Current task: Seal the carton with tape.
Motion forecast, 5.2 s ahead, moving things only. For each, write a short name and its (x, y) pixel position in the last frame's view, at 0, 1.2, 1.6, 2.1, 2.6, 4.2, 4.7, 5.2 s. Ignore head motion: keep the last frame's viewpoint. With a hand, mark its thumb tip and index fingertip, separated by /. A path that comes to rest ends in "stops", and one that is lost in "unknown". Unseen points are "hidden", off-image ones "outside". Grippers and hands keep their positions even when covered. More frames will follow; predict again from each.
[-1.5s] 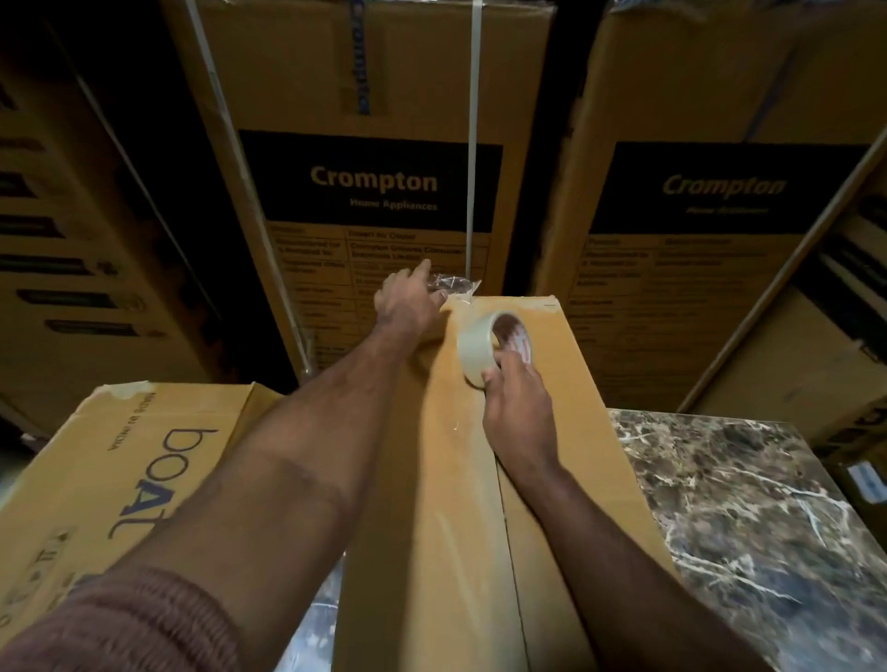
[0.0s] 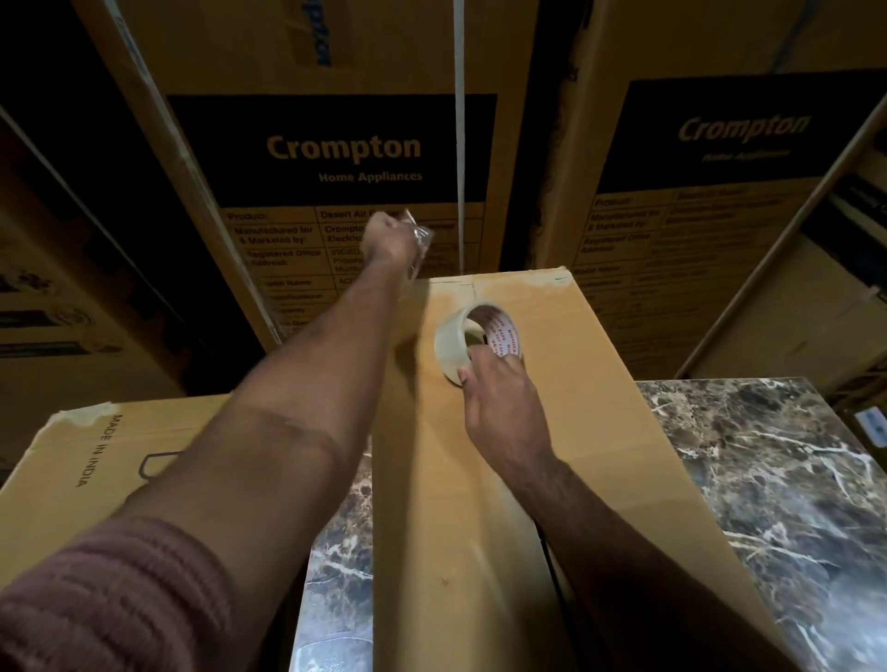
roll of clear packing tape: (477, 344) (473, 342) (476, 336) (486, 318) (507, 316) (500, 319) stops
crumpled scrap of clear tape: (416, 242) (334, 349) hidden hidden hidden hidden hidden hidden
left hand: (404, 227)/(406, 228) (306, 351)/(298, 352) (463, 296)/(466, 317) (470, 278)/(469, 285) (478, 244)/(476, 261) (466, 243)/(464, 253) (468, 262)/(466, 272) (452, 260)/(454, 266)
right hand: (469, 370)/(471, 369) (465, 367)/(468, 358) (474, 349)/(474, 348) (492, 321)/(491, 316) (484, 323)/(514, 303) (486, 315)/(487, 312) (491, 316)/(491, 315) (487, 326)/(486, 317)

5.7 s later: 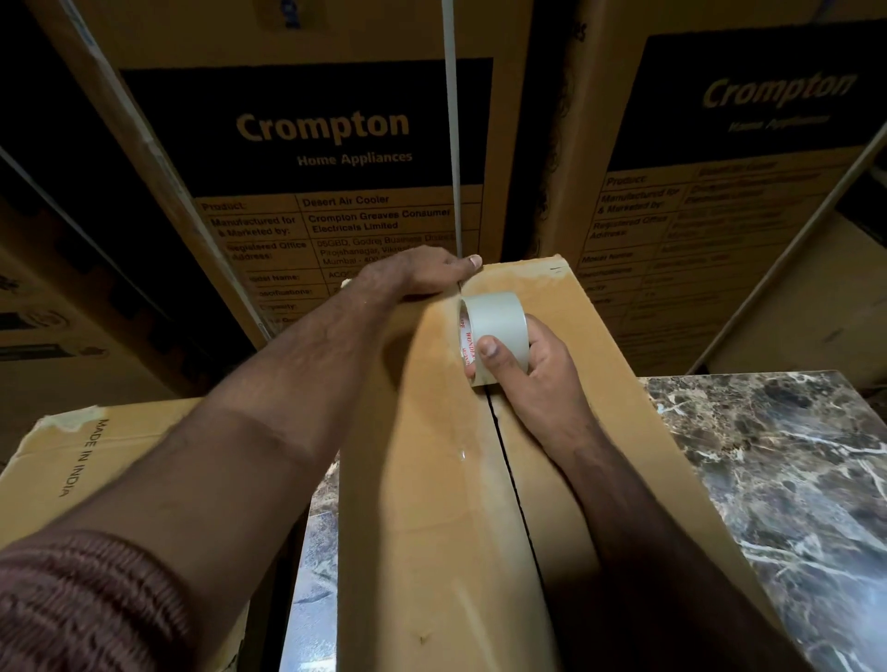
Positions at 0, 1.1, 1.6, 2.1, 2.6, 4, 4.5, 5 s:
roll of clear packing tape: (493, 337) (514, 424) (559, 484) (542, 479) (553, 530) outside outside outside
left hand: (486, 259)/(462, 295) (462, 318)/(452, 295) (497, 350)/(476, 307) (487, 357)/(477, 326) (511, 389)/(474, 335) (511, 473)/(503, 422) (513, 541)/(513, 443) (553, 620)/(517, 479)
right hand: (482, 336)/(483, 326) (507, 426)/(506, 428) (555, 504)/(533, 485) (524, 503)/(524, 482) (543, 526)/(557, 529) outside outside outside

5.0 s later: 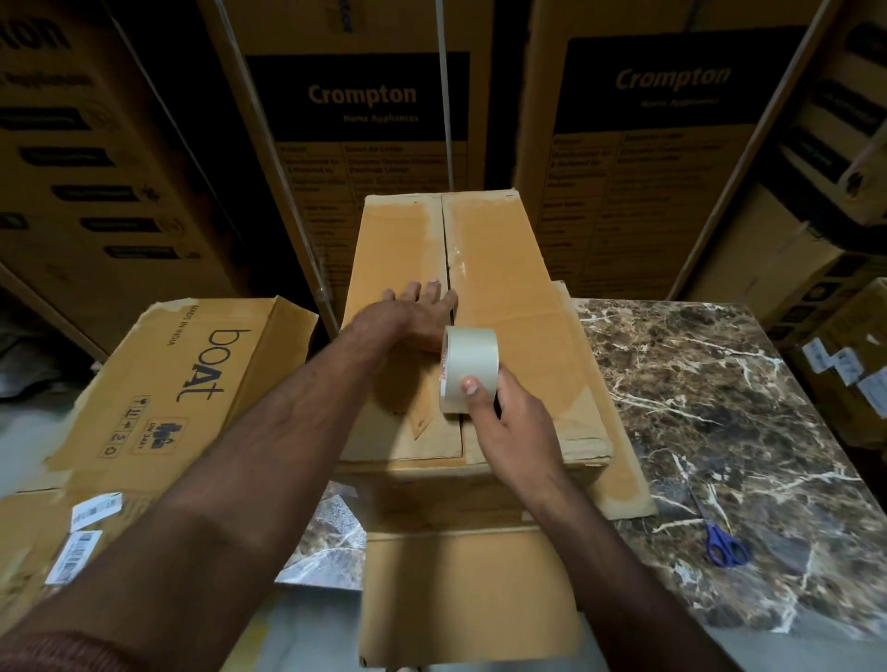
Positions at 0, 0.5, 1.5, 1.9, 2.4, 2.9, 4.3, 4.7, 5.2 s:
roll of clear packing tape: (468, 369) (476, 399) (481, 490) (488, 574) (481, 574) (471, 561) (475, 553) (474, 550) (500, 551)
left hand: (458, 351)/(451, 289) (472, 341)/(455, 296) (477, 396)/(457, 363) (480, 395)/(460, 368) (489, 410)/(472, 391) (487, 496)/(489, 396) (483, 497)/(480, 425) (456, 494)/(474, 431) (475, 573)/(487, 498)
right hand: (468, 378)/(469, 381) (472, 429)/(475, 411) (478, 475)/(478, 494) (474, 569)/(484, 566) (475, 569)/(480, 565) (448, 598)/(461, 567) (462, 552)/(474, 547) (460, 555)/(475, 541) (492, 571)/(498, 549)

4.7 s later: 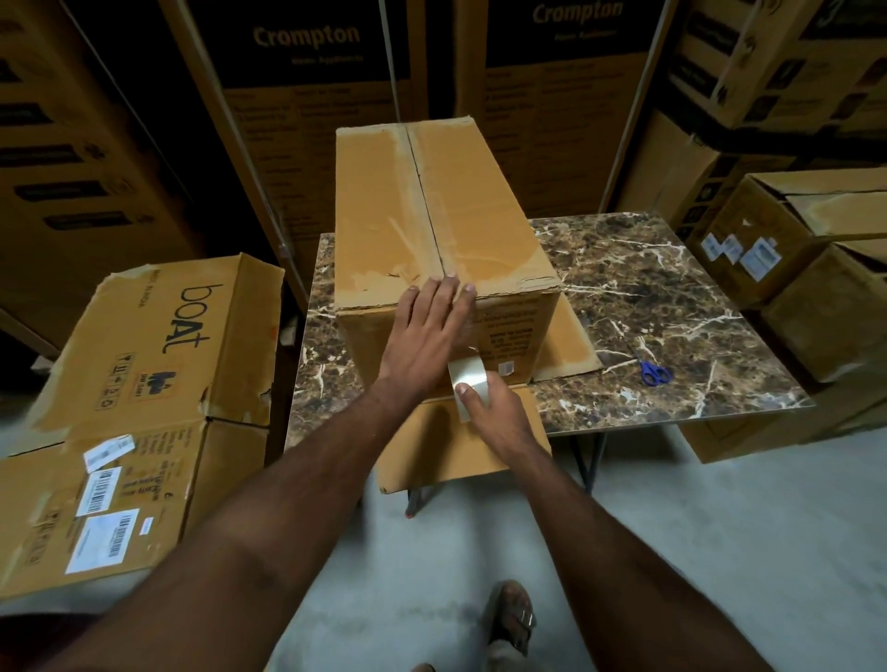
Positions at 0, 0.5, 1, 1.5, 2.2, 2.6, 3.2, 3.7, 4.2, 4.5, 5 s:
roll of clear packing tape: (468, 385) (489, 379) (472, 387) (472, 387) (472, 387) (481, 386) (469, 399) (464, 400) (462, 425) (463, 421) (489, 416)
blue-handled scissors: (651, 370) (651, 370) (667, 360) (652, 366) (605, 375) (555, 362) (516, 356) (501, 353) (514, 357) (499, 367) (520, 364)
left hand: (448, 344)/(457, 282) (473, 387)/(475, 326) (638, 414)/(620, 402) (630, 412)/(621, 412) (579, 346)/(585, 370) (462, 350)/(433, 360) (463, 362)/(467, 364) (462, 363)/(463, 368) (464, 386)/(470, 391) (461, 385)/(470, 386) (490, 385)/(500, 382)
right hand: (458, 383)/(468, 380) (485, 388)/(487, 377) (661, 391)/(645, 368) (658, 389)/(654, 376) (605, 387)/(585, 361) (570, 366)/(553, 361) (528, 363)/(513, 363) (512, 362)/(496, 362) (526, 362)/(514, 361) (501, 388)/(490, 366) (502, 386)/(507, 364)

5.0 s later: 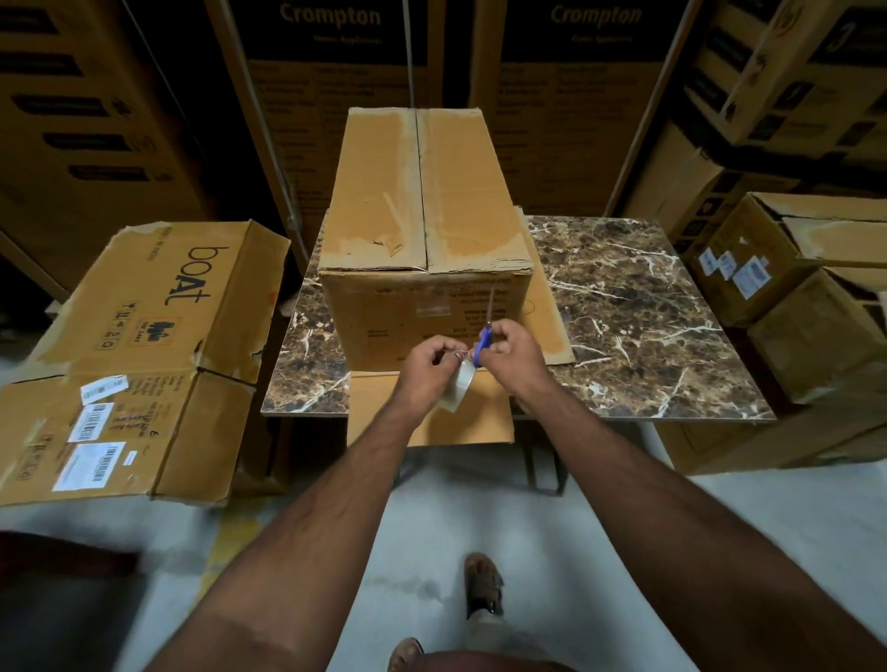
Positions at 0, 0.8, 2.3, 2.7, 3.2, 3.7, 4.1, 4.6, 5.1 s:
roll of clear packing tape: (456, 384) (463, 371) (510, 325) (591, 343) (666, 357) (657, 374) (665, 374) (676, 374) (676, 374)
blue-handled scissors: (485, 335) (481, 331) (569, 296) (624, 311) (680, 347) (675, 347) (655, 330) (603, 350) (603, 381)
left hand: (459, 354)/(468, 352) (465, 341)/(462, 347) (498, 301)/(496, 280) (564, 316)/(579, 307) (650, 339)/(653, 345) (626, 344)/(625, 362) (680, 298)/(683, 306) (602, 323)/(597, 337) (607, 356)/(607, 369)
right hand: (471, 357)/(478, 337) (477, 353)/(480, 334) (556, 308)/(561, 298) (625, 324)/(627, 310) (699, 351)/(695, 337) (693, 352)/(690, 336) (667, 330)/(664, 305) (624, 353)/(622, 354) (629, 385)/(616, 376)

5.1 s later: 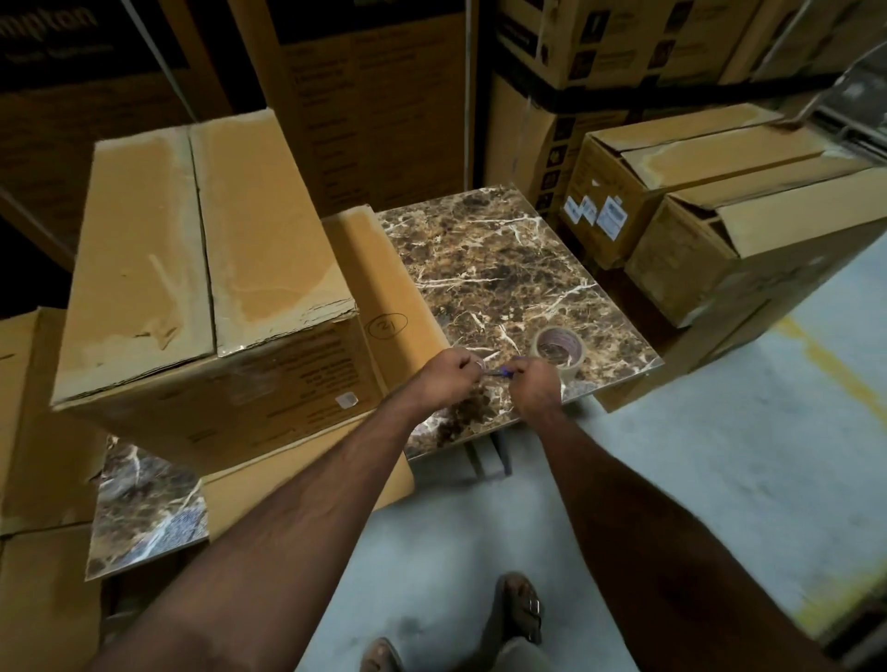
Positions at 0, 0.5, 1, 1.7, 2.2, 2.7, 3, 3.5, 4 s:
left hand: (481, 367)/(485, 382) (460, 371)/(466, 381) (456, 304)/(461, 319) (239, 360)/(209, 319) (241, 370)/(219, 328) (222, 364)/(161, 291) (234, 374)/(145, 310) (171, 341)/(118, 313) (228, 378)/(175, 357)
right hand: (521, 377)/(507, 370) (519, 380)/(516, 367) (468, 303)/(459, 293) (248, 355)/(254, 305) (249, 349)/(253, 315) (251, 367)/(235, 298) (260, 380)/(237, 295) (216, 334)/(233, 299) (236, 294)/(283, 276)

